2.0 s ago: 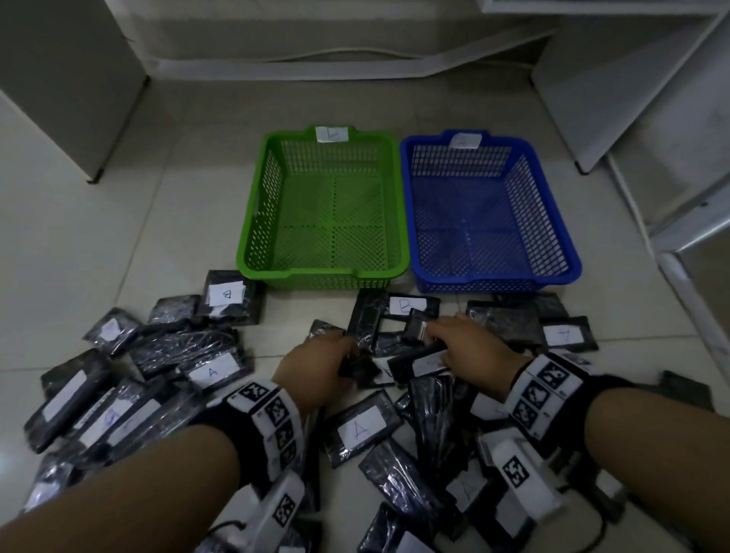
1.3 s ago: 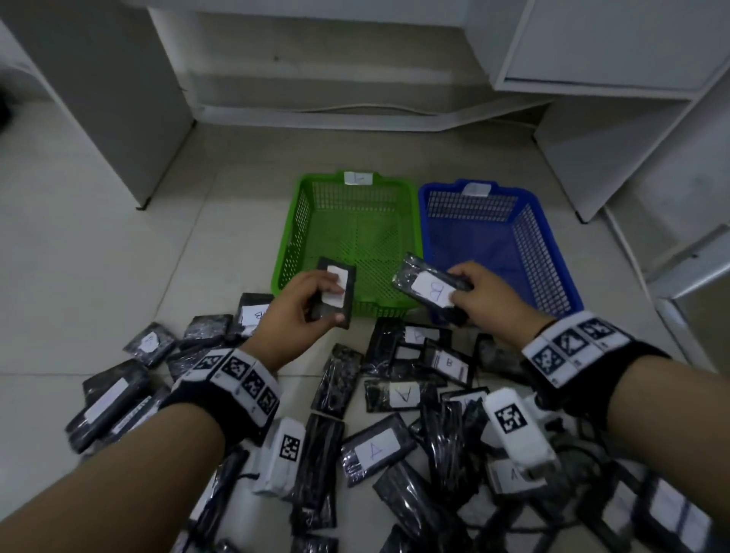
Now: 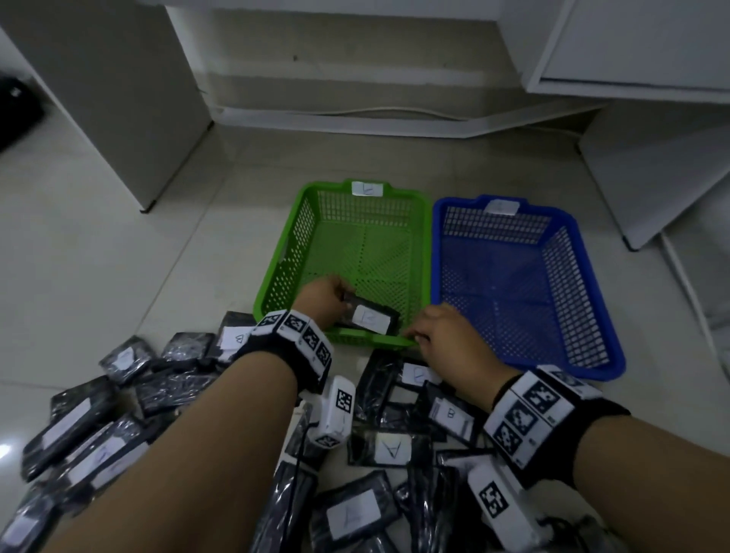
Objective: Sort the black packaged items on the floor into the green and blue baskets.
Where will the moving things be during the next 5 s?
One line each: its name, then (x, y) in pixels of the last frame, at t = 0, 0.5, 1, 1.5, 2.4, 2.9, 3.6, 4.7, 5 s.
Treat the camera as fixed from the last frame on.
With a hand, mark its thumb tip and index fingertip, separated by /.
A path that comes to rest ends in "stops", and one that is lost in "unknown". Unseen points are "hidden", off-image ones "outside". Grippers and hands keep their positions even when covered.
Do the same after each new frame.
black packet labelled A: (390, 448) (390, 448) (390, 448) (392, 446) (496, 318) (501, 347) hidden (490, 346) (490, 346)
black packet labelled B: (451, 416) (451, 416) (442, 412) (433, 404) (571, 316) (552, 314) (383, 279) (378, 314) (378, 314)
shiny black packet labelled B: (323, 401) (323, 401) (323, 401) (323, 401) (323, 401) (323, 401) hidden hidden (303, 415)
black packet labelled B: (376, 385) (376, 385) (376, 385) (376, 385) (376, 385) (376, 385) (376, 385) (376, 385) (365, 407)
left hand: (347, 304)/(349, 293) (349, 310)/(344, 308) (394, 440)/(400, 414) (384, 454)/(390, 430) (487, 337)/(484, 303) (470, 328)/(478, 324) (382, 344)/(381, 333) (340, 438)/(315, 394) (320, 423)/(303, 392)
right hand: (421, 335)/(401, 332) (436, 359)/(408, 333) (455, 427)/(442, 396) (433, 397)/(431, 378) (581, 322)/(570, 313) (559, 322)/(542, 304) (401, 272)/(390, 261) (387, 376)/(371, 375) (386, 396)/(359, 382)

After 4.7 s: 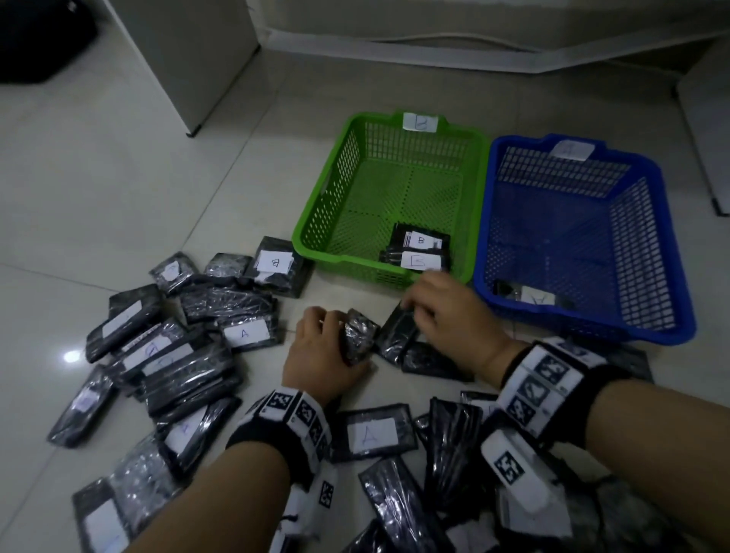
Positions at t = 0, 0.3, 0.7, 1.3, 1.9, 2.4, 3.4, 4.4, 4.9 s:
shiny black packet labelled B: hidden (332, 339) (319, 319) (381, 276) (333, 242) (318, 250) (346, 249) stops
black packet labelled B: (397, 333) (395, 342) (396, 311) (456, 267) (388, 239) (365, 251) hidden hidden hidden
small square black packet labelled B: (358, 334) (358, 334) (358, 334) (358, 334) (358, 334) (358, 334) (358, 334) (361, 306) (392, 272)
black packet labelled B: (433, 361) (433, 361) (433, 361) (433, 361) (433, 361) (433, 361) (433, 361) (430, 336) (462, 302)
left hand: (367, 365)/(346, 323) (349, 349)/(334, 320) (315, 307)/(309, 300) (367, 286)/(366, 251) (315, 248)/(306, 232) (292, 249)/(287, 240) (309, 294)/(309, 251) (350, 309)/(351, 309) (375, 278)/(373, 270)
right hand: (421, 311)/(404, 308) (417, 333)/(390, 317) (408, 308)/(396, 301) (468, 276)/(459, 254) (399, 239)/(394, 232) (375, 251)/(366, 245) (376, 243)/(369, 237) (437, 336)/(427, 328) (467, 303)/(457, 284)

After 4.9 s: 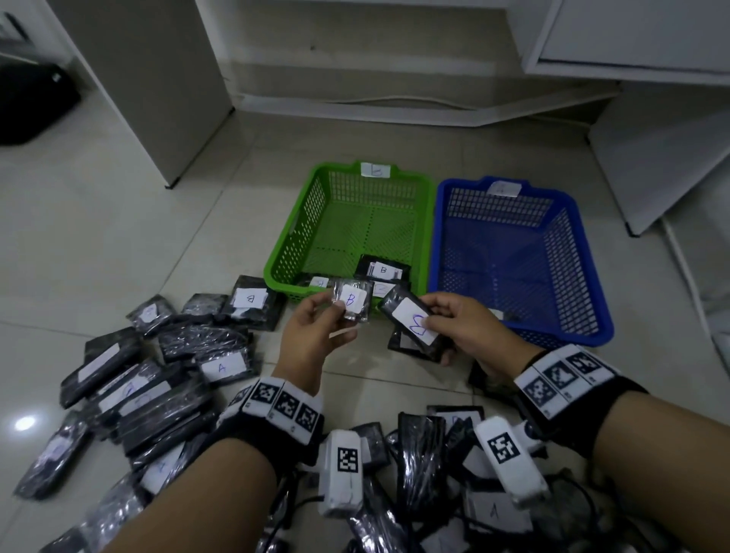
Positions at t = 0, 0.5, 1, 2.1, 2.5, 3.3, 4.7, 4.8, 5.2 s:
small square black packet labelled B: (352, 299) (318, 235) (328, 248) (345, 268) stops
black packet labelled B: (415, 320) (385, 242) (369, 291) (374, 295) stops
black packet labelled B: (408, 344) (408, 344) (408, 344) (408, 344) (408, 344) (408, 344) (408, 344) (408, 344) (421, 352)
black packet labelled A: (370, 447) (370, 447) (370, 447) (370, 447) (340, 453) (410, 339) (490, 310) (483, 316) (489, 315)
black packet labelled A: (290, 432) (290, 432) (290, 432) (290, 432) (289, 452) (350, 328) (479, 291) stops
left hand: (340, 305)/(337, 298) (315, 241)/(304, 238) (316, 255)/(323, 232) (301, 317)/(309, 305) (307, 474)/(289, 413) (355, 337)/(365, 311) (453, 323)/(452, 322) (453, 330)/(449, 329) (412, 360)/(420, 335)
right hand: (421, 322)/(411, 306) (400, 244)/(389, 234) (391, 280)/(385, 280) (373, 300)/(364, 296) (350, 466)/(336, 429) (428, 336)/(419, 315) (521, 307)/(509, 301) (517, 310)/(506, 305) (539, 308)/(526, 305)

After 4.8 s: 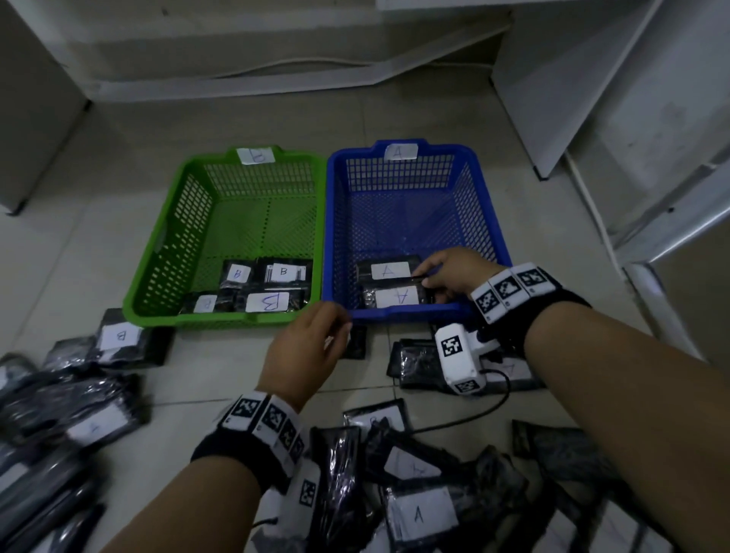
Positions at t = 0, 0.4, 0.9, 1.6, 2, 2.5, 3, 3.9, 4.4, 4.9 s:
black packet labelled B: (355, 342) (347, 344) (357, 349) (368, 286) (340, 292) (305, 285) (297, 276) (267, 252) (291, 269) (277, 267)
black packet labelled A: (420, 361) (420, 361) (421, 374) (464, 337) (420, 263) (389, 250) (374, 233) (376, 244) stops
left hand: (348, 326)/(345, 326) (323, 362)/(331, 332) (343, 362)/(335, 341) (333, 305)/(328, 281) (311, 293)/(308, 264) (270, 291)/(265, 270) (263, 284)/(256, 265) (234, 261)/(231, 241) (265, 271)/(277, 258) (345, 462)/(340, 426)
right hand: (427, 284)/(417, 279) (437, 283)/(424, 282) (436, 379)/(417, 350) (471, 341)/(461, 313) (434, 257)/(429, 241) (400, 242)/(395, 235) (396, 225)/(377, 217) (362, 282)/(357, 288) (353, 283)/(346, 283) (375, 448)/(372, 412)

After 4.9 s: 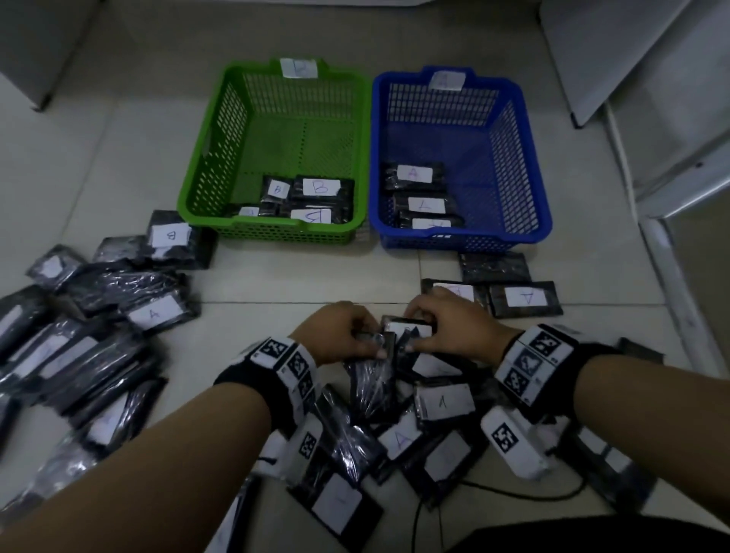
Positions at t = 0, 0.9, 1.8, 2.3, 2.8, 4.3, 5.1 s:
shiny black packet labelled A: (372, 376) (405, 208) (369, 160) (365, 169) (425, 171) (422, 214) (422, 214)
black packet labelled A: (435, 365) (490, 221) (427, 178) (412, 199) hidden (412, 192) (412, 192)
black packet labelled B: (407, 330) (407, 330) (407, 330) (407, 330) (407, 330) (410, 328) (255, 187)
black packet labelled B: (453, 293) (453, 293) (453, 293) (453, 293) (453, 293) (444, 294) (332, 196)
left hand: (383, 357)/(377, 331) (378, 231)/(388, 188) (354, 183)/(345, 173) (351, 191)/(346, 178) (403, 186)/(390, 172) (409, 337)/(412, 307) (242, 183)/(238, 174)
right hand: (409, 349)/(406, 321) (516, 185)/(526, 189) (457, 179)/(454, 182) (433, 205)/(442, 198) (441, 164)/(452, 145) (458, 299)/(443, 280) (339, 194)/(336, 179)

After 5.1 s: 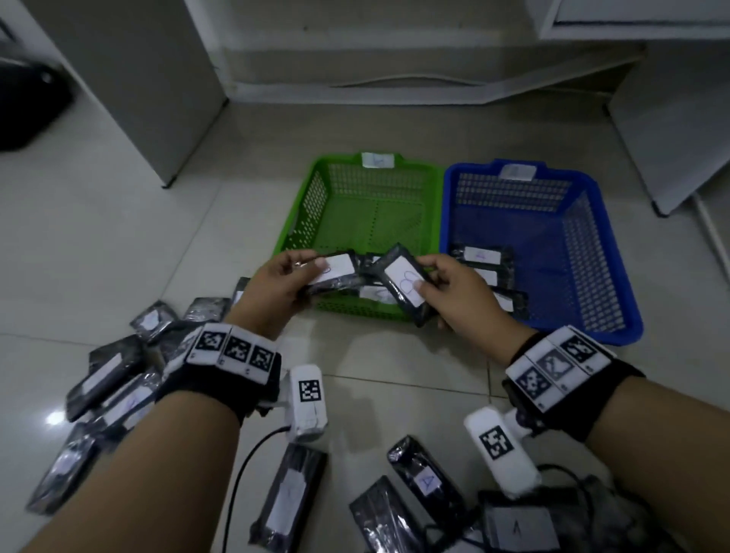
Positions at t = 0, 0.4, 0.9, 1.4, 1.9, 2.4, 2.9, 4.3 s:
black packet labelled B: (335, 270) (324, 249) (370, 277) (387, 291) stops
black packet labelled B: (405, 282) (379, 257) (381, 263) stops
narrow black packet labelled A: (425, 480) (425, 480) (425, 480) (425, 480) (407, 449) (354, 388) (390, 309) (484, 230)
long black packet with white label: (290, 496) (290, 496) (290, 496) (290, 496) (290, 496) (297, 444) (317, 328) (473, 256)
left hand: (325, 266)/(321, 258) (308, 253)/(296, 239) (358, 272)/(354, 259) (368, 280)/(372, 268) (340, 398)/(343, 389) (297, 411)/(290, 409) (320, 285)/(321, 293) (440, 252)/(440, 240)
right hand: (413, 280)/(410, 265) (397, 250)/(388, 245) (420, 262)/(404, 260) (433, 400)/(416, 396) (385, 439)/(384, 407) (340, 377)/(337, 359) (395, 280)/(394, 271) (502, 227)/(509, 227)

